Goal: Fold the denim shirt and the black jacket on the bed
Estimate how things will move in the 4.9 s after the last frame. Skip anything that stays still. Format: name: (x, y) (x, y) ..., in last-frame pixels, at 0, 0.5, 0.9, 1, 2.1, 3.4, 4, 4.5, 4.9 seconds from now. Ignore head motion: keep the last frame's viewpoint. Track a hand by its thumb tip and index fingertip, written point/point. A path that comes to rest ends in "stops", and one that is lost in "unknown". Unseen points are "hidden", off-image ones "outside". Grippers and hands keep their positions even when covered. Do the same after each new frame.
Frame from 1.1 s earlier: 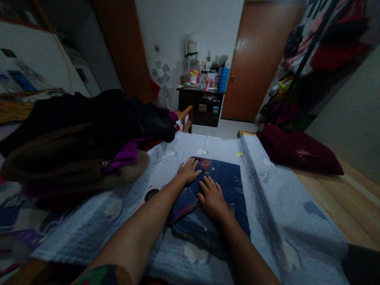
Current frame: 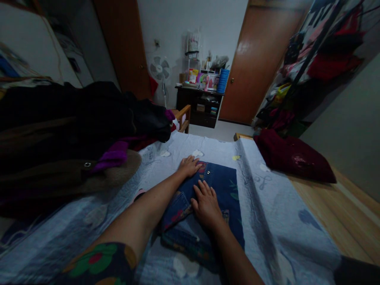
left hand: (201, 165)/(199, 159) (190, 181)/(190, 170) (184, 187)/(185, 175) (181, 189)/(182, 178) (161, 222)/(167, 219) (176, 224)/(178, 207) (180, 214)/(187, 201) (192, 211)/(191, 208) (212, 220)/(213, 198)
right hand: (192, 199)/(193, 186) (193, 199)/(193, 186) (193, 199)/(194, 187) (193, 199)/(194, 187) (193, 198)/(194, 187) (193, 199)/(194, 187) (194, 198)/(194, 187) (202, 189)/(197, 183) (207, 178)/(205, 169)

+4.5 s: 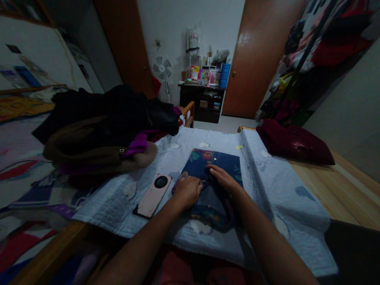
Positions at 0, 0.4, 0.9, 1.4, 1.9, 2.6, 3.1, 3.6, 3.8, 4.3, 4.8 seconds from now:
blue floral denim shirt: (209, 183) (209, 183) (209, 183) (209, 183) (209, 183) (209, 183) (212, 184) (213, 183) (213, 184) (215, 183) (217, 178)
left hand: (203, 187)/(201, 185) (219, 194)/(220, 178) (218, 195)/(220, 180) (218, 195)/(220, 179) (217, 195)/(220, 180) (198, 169)/(196, 160) (191, 167)/(189, 166) (195, 172)/(196, 167) (195, 168)/(196, 169) (196, 168)/(196, 163) (209, 187)/(205, 176)
right hand: (210, 170)/(205, 167) (214, 164)/(212, 156) (212, 159)/(214, 152) (217, 156)/(215, 152) (221, 163)/(223, 155) (234, 169)/(240, 162) (236, 181)/(237, 181) (234, 179)/(234, 177) (232, 178)/(231, 177) (234, 174)/(231, 166) (232, 154)/(225, 149)

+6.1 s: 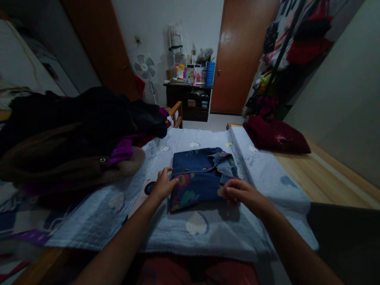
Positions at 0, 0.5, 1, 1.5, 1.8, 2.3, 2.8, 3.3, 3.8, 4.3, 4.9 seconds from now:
blue floral denim shirt: (203, 177) (205, 177) (203, 179) (201, 182) (202, 182) (202, 179) (200, 180) (197, 193) stops
left hand: (176, 179)/(174, 170) (183, 179)/(174, 167) (183, 166)/(182, 156) (197, 160)/(196, 156) (197, 161)/(196, 157) (202, 153)/(202, 152) (188, 160)/(189, 159) (180, 174)/(181, 177) (188, 155)/(192, 158) (183, 160)/(189, 159) (179, 145)/(191, 152)
right hand: (226, 189)/(226, 193) (214, 196)/(213, 194) (206, 196)/(205, 194) (208, 195)/(204, 194) (210, 193)/(207, 191) (220, 180)/(220, 173) (224, 174)/(221, 166) (228, 183)/(225, 176) (226, 163)/(225, 164) (227, 166)/(225, 156) (228, 154)/(225, 159)

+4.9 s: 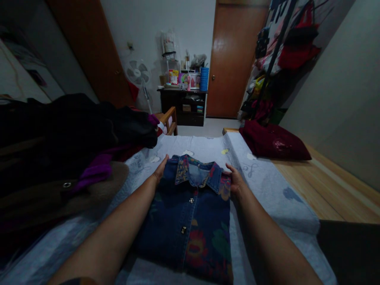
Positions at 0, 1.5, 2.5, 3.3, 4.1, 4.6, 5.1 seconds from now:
left hand: (170, 156)/(184, 164) (191, 172)/(193, 169) (192, 165)/(195, 157) (195, 182)/(194, 172) (181, 167)/(181, 160) (183, 168)/(185, 161) (189, 175)/(187, 166)
right hand: (225, 165)/(222, 171) (202, 170)/(198, 170) (206, 168)/(203, 166) (198, 183)/(200, 174) (218, 173)/(213, 170) (216, 173)/(214, 168) (208, 178)/(209, 173)

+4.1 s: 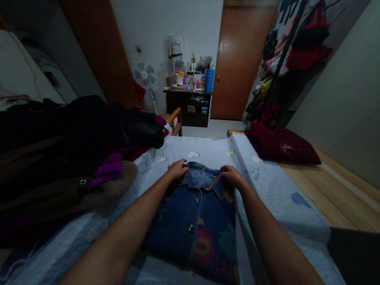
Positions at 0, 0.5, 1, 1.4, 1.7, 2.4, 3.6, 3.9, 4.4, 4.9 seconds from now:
blue floral denim shirt: (194, 217) (194, 216) (195, 217) (195, 217) (195, 217) (194, 217) (197, 217) (206, 214) (258, 177) (301, 141)
left hand: (187, 168)/(186, 161) (189, 169)/(191, 162) (195, 176)/(192, 167) (197, 180)/(193, 168) (194, 178)/(191, 167) (175, 194)/(174, 186) unknown
right hand: (223, 175)/(219, 172) (222, 174)/(220, 170) (213, 180)/(215, 174) (211, 187)/(214, 176) (212, 188)/(215, 177) (229, 212)/(232, 204) (224, 215)/(225, 191) (233, 210)/(231, 184) (285, 176)/(275, 154) (317, 143)/(311, 128)

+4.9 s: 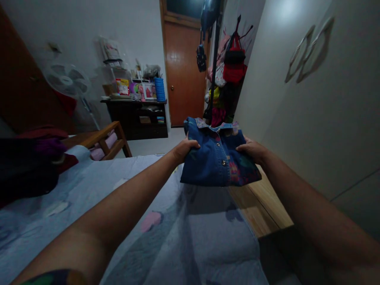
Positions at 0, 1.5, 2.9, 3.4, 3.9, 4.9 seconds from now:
right hand: (236, 150)/(232, 135) (240, 148)/(243, 146) (222, 150)/(222, 146) (213, 162)/(209, 153) (199, 171)/(205, 157) (141, 229)/(145, 215)

